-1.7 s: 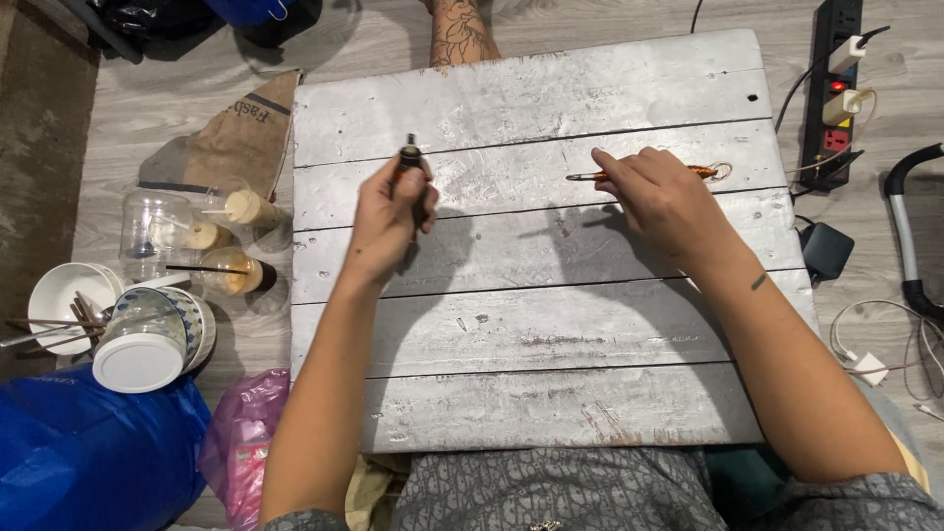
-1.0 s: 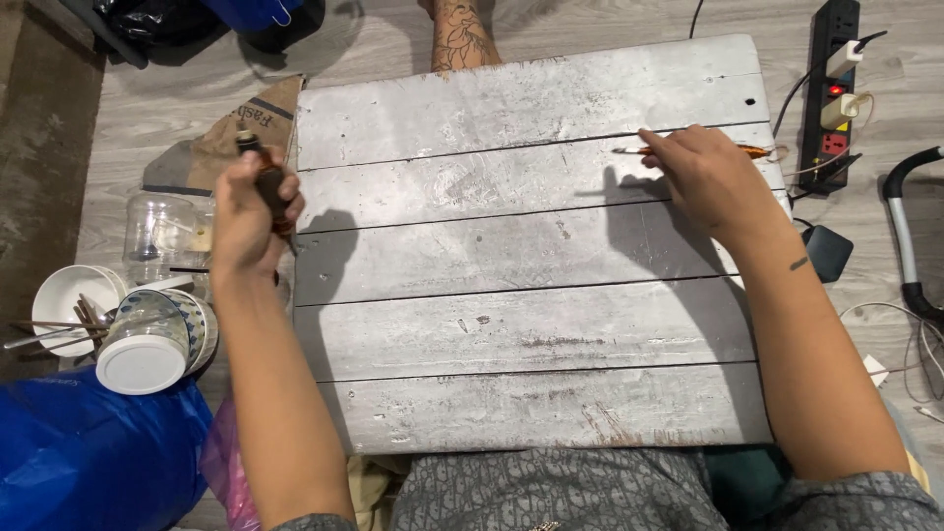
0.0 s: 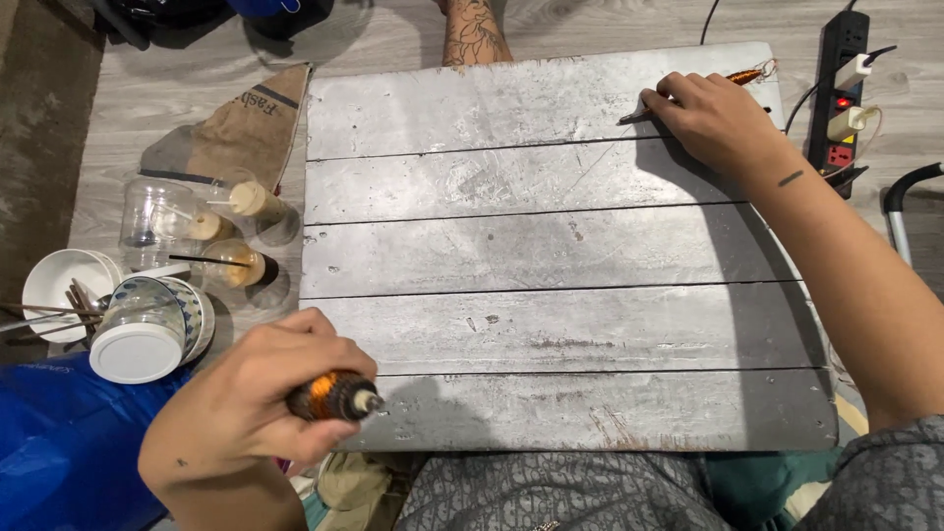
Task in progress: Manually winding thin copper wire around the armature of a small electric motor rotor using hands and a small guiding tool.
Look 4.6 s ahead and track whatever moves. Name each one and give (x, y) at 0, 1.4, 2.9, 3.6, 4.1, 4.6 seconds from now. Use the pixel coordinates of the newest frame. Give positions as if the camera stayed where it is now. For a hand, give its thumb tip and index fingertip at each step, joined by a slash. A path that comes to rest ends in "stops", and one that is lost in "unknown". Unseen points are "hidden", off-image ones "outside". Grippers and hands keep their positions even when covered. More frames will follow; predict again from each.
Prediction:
small motor rotor with copper windings: (322, 397) (497, 241) (509, 280) (504, 253) (520, 289) (507, 249)
pen-like rod wound with copper wire: (696, 94) (690, 104) (690, 104) (695, 117) (679, 138) (664, 151)
left hand: (363, 440)/(366, 396) (518, 249)/(514, 251) (512, 301)/(509, 289) (520, 272)/(504, 268) (517, 312)/(504, 301) (509, 271)/(500, 262)
right hand: (665, 107)/(647, 88) (536, 260)/(533, 265) (544, 274)/(538, 268) (535, 277)/(534, 273) (534, 254)/(532, 251) (533, 263)/(529, 256)

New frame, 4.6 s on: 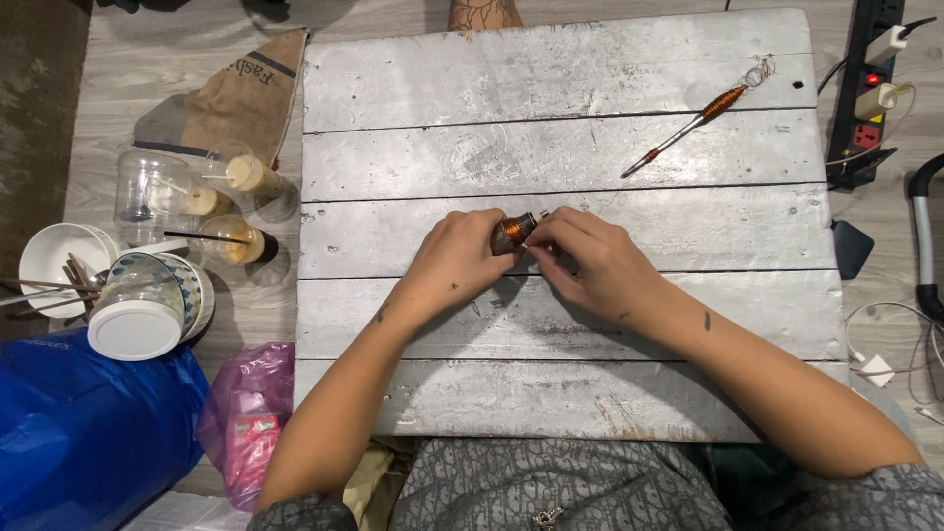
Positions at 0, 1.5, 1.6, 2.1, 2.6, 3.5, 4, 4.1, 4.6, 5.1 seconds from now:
small motor rotor with copper windings: (509, 235) (499, 236) (500, 234) (501, 234) (512, 248) (507, 237) (512, 241) (515, 245) (497, 219) (510, 270)
pen-like rod wound with copper wire: (684, 130) (617, 186) stops
left hand: (511, 258)/(501, 249) (526, 259)/(515, 235) (527, 255)/(517, 236) (520, 248)/(512, 237) (528, 269)/(516, 244) (534, 256)/(530, 232) (528, 262)/(521, 233) (527, 266)/(521, 237) (518, 237)/(505, 220) (529, 295)/(517, 275)
right hand: (536, 252)/(533, 244) (540, 249)/(531, 247) (540, 248)/(532, 247) (546, 245)/(541, 242) (561, 214)/(549, 205) (533, 249)/(545, 231) (553, 225)/(540, 219) (563, 218)/(544, 215) (545, 245)/(539, 243) (546, 243)/(541, 241)

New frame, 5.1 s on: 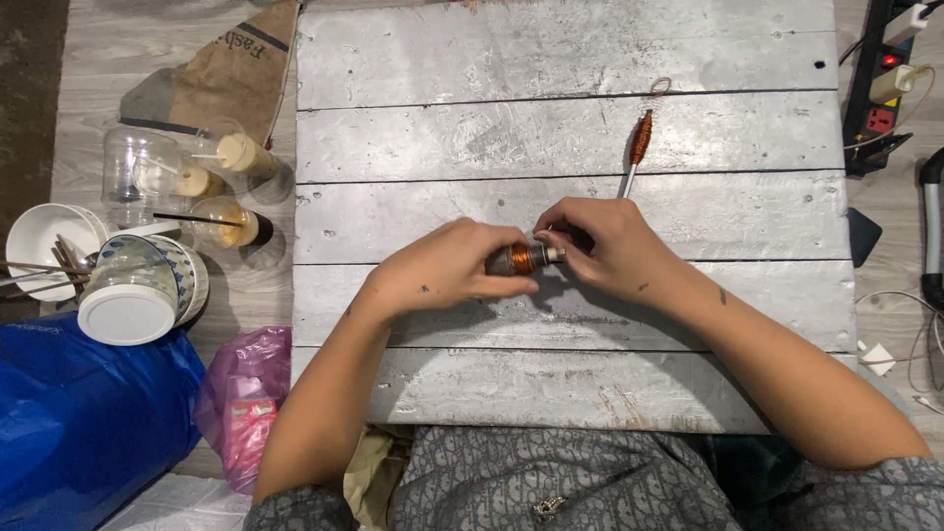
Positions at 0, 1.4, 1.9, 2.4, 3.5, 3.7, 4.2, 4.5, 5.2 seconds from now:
small motor rotor with copper windings: (512, 260) (519, 254) (510, 220) (500, 200) (308, 142) (270, 138) (264, 139) (286, 159) (517, 209)
pen-like rod wound with copper wire: (630, 174) (603, 169) (595, 169) (597, 174) (673, 116) (697, 98) (709, 94) (711, 80) (676, 75)
left hand: (532, 287)/(519, 265) (523, 277)/(503, 257) (533, 240)/(513, 224) (529, 204)/(518, 210) (274, 90)/(312, 111) (216, 91)/(260, 103) (215, 84)/(262, 105) (247, 103)/(296, 125) (550, 218)/(533, 233)
right hand: (549, 232)/(544, 229) (534, 245)/(539, 238) (545, 238)/(542, 226) (561, 200)/(555, 187) (649, 115)/(630, 115) (681, 100)/(655, 93) (692, 92)/(668, 80) (685, 82)/(666, 75) (604, 173)/(578, 159)

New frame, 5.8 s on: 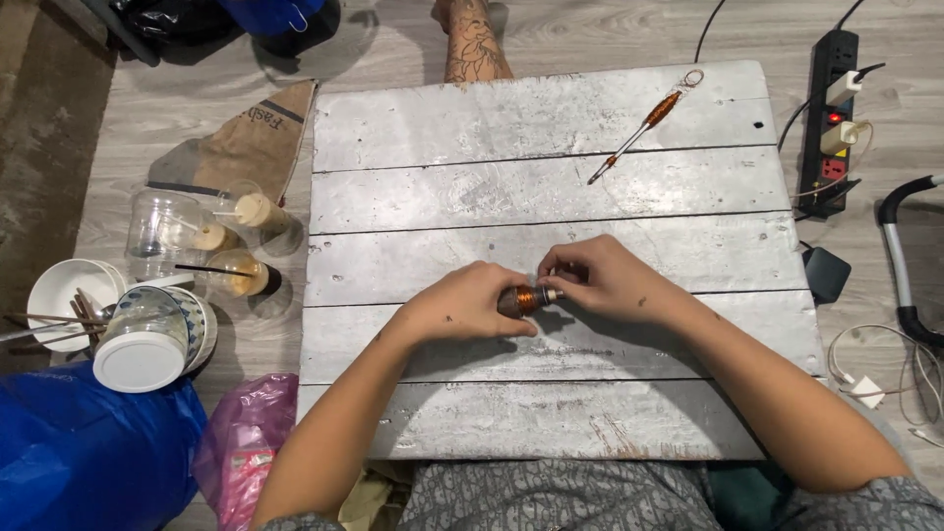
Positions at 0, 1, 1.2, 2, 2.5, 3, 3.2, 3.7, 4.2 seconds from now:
small motor rotor with copper windings: (518, 301) (530, 317) (527, 298) (529, 306) (513, 276) (513, 275) (524, 302) (525, 281) (511, 269)
pen-like rod wound with copper wire: (634, 137) (634, 137) (642, 147) (630, 154) (616, 186) (616, 190) (612, 195) (599, 200) (595, 210)
left hand: (533, 330)/(519, 313) (527, 339)/(526, 325) (519, 323)/(514, 313) (522, 331)/(523, 308) (503, 301)/(501, 290) (518, 297)/(516, 284) (520, 323)/(522, 309) (518, 312)/(512, 287) (541, 289)/(528, 273)
right hand: (547, 284)/(547, 286) (549, 272)/(546, 267) (546, 283)/(545, 278) (546, 268)/(546, 262) (539, 289)/(535, 282) (549, 277)/(540, 275) (549, 271)/(544, 267) (543, 276)/(538, 270) (547, 280)/(541, 276)

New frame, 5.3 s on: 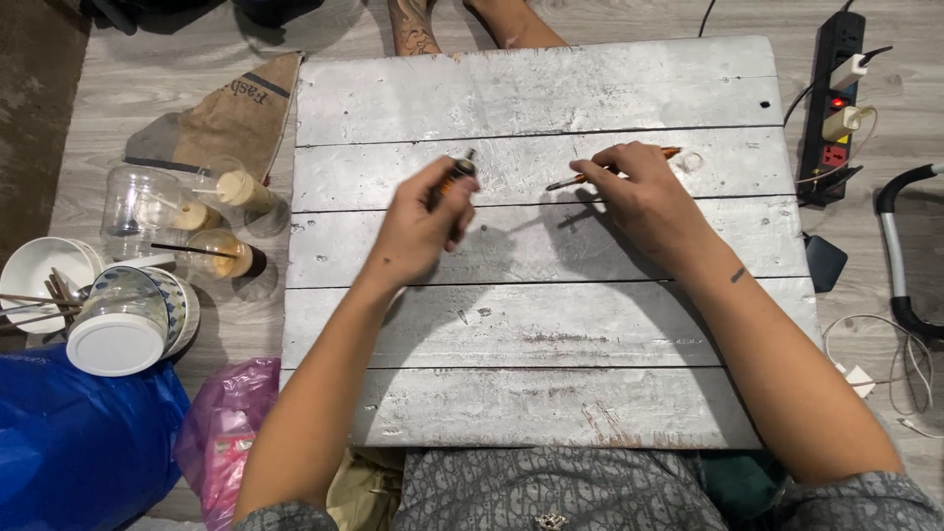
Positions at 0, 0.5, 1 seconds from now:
small motor rotor with copper windings: (447, 184) (338, 162) (224, 158)
pen-like rod wound with copper wire: (614, 168) (656, 158) (720, 132)
left hand: (472, 181)/(481, 189) (314, 112)/(341, 129) (166, 110)/(205, 121)
right hand: (589, 177)/(575, 167) (637, 160)/(612, 150) (701, 136)/(678, 122)

